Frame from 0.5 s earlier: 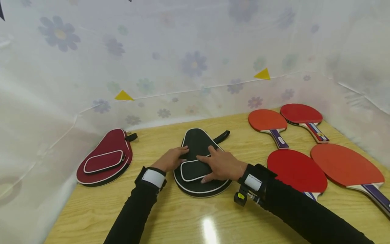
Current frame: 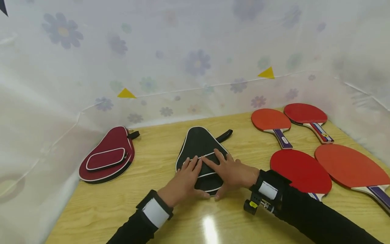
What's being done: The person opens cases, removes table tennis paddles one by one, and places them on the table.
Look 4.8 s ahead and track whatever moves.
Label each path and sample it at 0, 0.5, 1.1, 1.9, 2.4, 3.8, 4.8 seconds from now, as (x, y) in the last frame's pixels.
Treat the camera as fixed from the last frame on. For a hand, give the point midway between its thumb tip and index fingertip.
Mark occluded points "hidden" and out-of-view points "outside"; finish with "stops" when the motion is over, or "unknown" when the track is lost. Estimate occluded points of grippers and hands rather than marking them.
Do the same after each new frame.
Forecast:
black paddle case with white piping: (202, 161) (203, 160) (202, 152) (200, 143) (200, 141) (190, 142) hidden
right hand: (210, 177) (209, 176) (207, 167) (206, 156) (207, 155) (219, 158) (218, 155)

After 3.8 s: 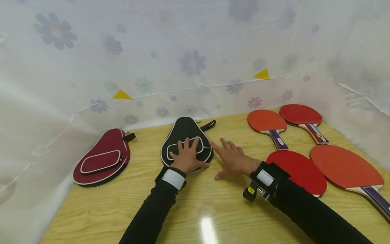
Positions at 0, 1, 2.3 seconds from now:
black paddle case with white piping: (186, 144) hidden (159, 148)

